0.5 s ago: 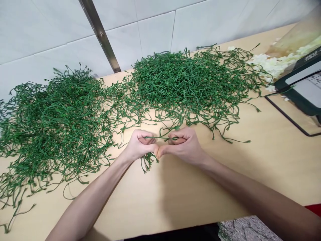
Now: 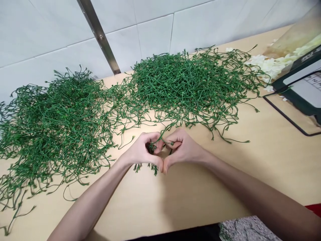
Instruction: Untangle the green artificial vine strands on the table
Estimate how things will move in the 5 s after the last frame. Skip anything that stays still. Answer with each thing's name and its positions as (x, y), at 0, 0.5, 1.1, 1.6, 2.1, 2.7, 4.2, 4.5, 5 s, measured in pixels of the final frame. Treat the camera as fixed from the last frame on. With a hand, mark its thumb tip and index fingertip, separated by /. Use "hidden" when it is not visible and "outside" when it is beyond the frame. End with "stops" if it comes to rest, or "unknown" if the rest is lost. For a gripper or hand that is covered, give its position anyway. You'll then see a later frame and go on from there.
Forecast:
bunch of green artificial vine strands: (152, 149) (154, 156) (151, 149) (151, 141) (152, 143) (158, 127) (161, 135) (160, 135) (159, 134)
left hand: (168, 166)/(154, 150) (167, 133)/(154, 153) (150, 122)/(149, 145) (146, 120)/(154, 130) (155, 123)/(162, 126) (158, 129)/(154, 123) (165, 138)/(159, 133) (165, 137)/(159, 132) (163, 135)/(156, 133)
right hand: (159, 174)/(179, 152) (150, 156)/(173, 151) (160, 131)/(184, 136) (181, 111)/(184, 103) (156, 147)/(157, 144) (162, 129)/(165, 126) (162, 140)/(164, 134) (161, 140)/(166, 135) (162, 135)/(164, 131)

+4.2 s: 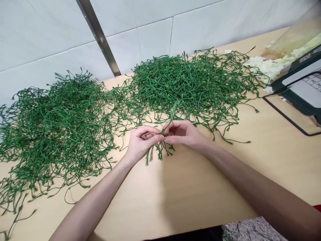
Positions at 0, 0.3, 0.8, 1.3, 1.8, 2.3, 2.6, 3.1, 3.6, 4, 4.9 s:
bunch of green artificial vine strands: (162, 136) (161, 136) (160, 135) (161, 136) (158, 136) (156, 135) (155, 133) (157, 132) (155, 132) (155, 135) (158, 144)
left hand: (166, 139)/(160, 134) (166, 138)/(160, 134) (164, 136)/(157, 134) (167, 137)/(159, 135) (164, 135)/(158, 135) (164, 136)/(157, 130) (161, 132)/(155, 126) (161, 132)/(158, 129) (159, 130)/(158, 127) (162, 131)/(160, 128) (170, 161)/(154, 152)
right hand: (163, 142)/(165, 135) (163, 141)/(167, 137) (163, 136)/(165, 132) (165, 145)/(163, 132) (163, 139)/(164, 128) (164, 133)/(165, 127) (163, 134)/(163, 128) (162, 131)/(162, 131) (163, 136)/(160, 137) (161, 137)/(164, 141) unknown

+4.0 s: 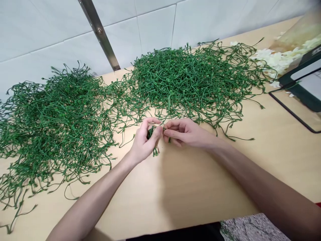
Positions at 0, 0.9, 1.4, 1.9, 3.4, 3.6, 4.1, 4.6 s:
bunch of green artificial vine strands: (155, 132) (158, 141) (152, 134) (152, 128) (158, 131) (159, 132) (156, 132) (156, 136)
left hand: (162, 127)/(161, 125) (171, 159)/(154, 149) (168, 141)/(148, 139) (153, 120)/(158, 124) (167, 138)/(159, 127) (168, 137)/(159, 128) (163, 128)/(159, 128) (167, 130)/(164, 140)

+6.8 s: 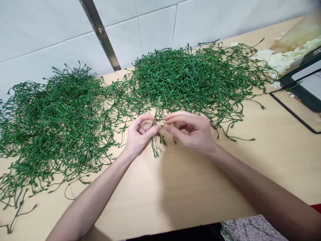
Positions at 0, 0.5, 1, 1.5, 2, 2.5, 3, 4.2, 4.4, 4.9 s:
bunch of green artificial vine strands: (157, 130) (158, 132) (158, 131) (156, 135) (158, 142) (160, 140) (160, 136) (149, 127) (155, 132) (159, 127)
left hand: (160, 127)/(154, 119) (167, 140)/(157, 124) (167, 129)/(156, 132) (168, 129)/(160, 144) (169, 160)/(148, 146) (170, 163)/(148, 146) (171, 149)/(150, 144) (148, 118)/(159, 120) (163, 133)/(170, 125) (161, 127)/(157, 125)
right hand: (166, 128)/(165, 128) (163, 133)/(160, 133) (165, 129)/(164, 130) (165, 131)/(168, 141) (160, 164)/(155, 154) (158, 167)/(183, 145) (157, 154)/(189, 138) (162, 129)/(161, 126) (158, 137)/(152, 132) (160, 129)/(161, 125)

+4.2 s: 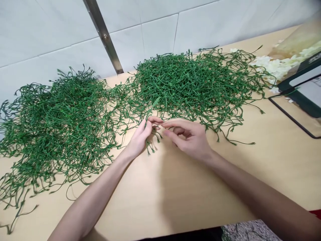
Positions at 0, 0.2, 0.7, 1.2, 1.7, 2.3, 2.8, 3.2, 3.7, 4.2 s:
bunch of green artificial vine strands: (151, 129) (158, 134) (161, 128) (159, 127) (158, 127) (159, 125) (162, 126) (164, 130) (167, 130) (167, 131)
left hand: (151, 119)/(161, 121) (165, 135)/(172, 127) (164, 128)/(159, 126) (160, 126)/(156, 126) (159, 125)/(155, 124) (155, 123)/(153, 123) (162, 127)/(158, 125) (165, 130)/(161, 129) (167, 134)/(164, 133) (168, 135)/(164, 135)
right hand: (165, 130)/(163, 128) (160, 139)/(155, 134) (163, 131)/(163, 127) (161, 132)/(161, 126) (166, 127)/(166, 125) (170, 124)/(164, 119) (162, 135)/(164, 127) (158, 140)/(160, 132) (161, 139)/(163, 134) (164, 140)/(166, 135)

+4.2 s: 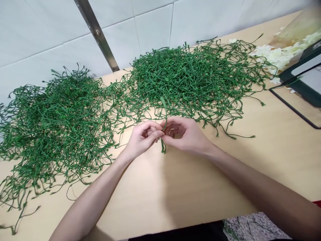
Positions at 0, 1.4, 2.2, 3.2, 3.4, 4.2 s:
bunch of green artificial vine strands: (164, 129) (159, 126) (169, 137) (162, 130) (159, 129) (159, 127)
left hand: (165, 133)/(161, 132) (165, 131)/(161, 131) (169, 158)/(148, 145) (161, 128)/(162, 125) (153, 121)/(155, 124) (148, 121)/(152, 120)
right hand: (161, 138)/(163, 133) (164, 130)/(161, 129) (157, 164)/(162, 152) (153, 145)/(172, 142) (153, 142)/(166, 144) (154, 140)/(169, 140)

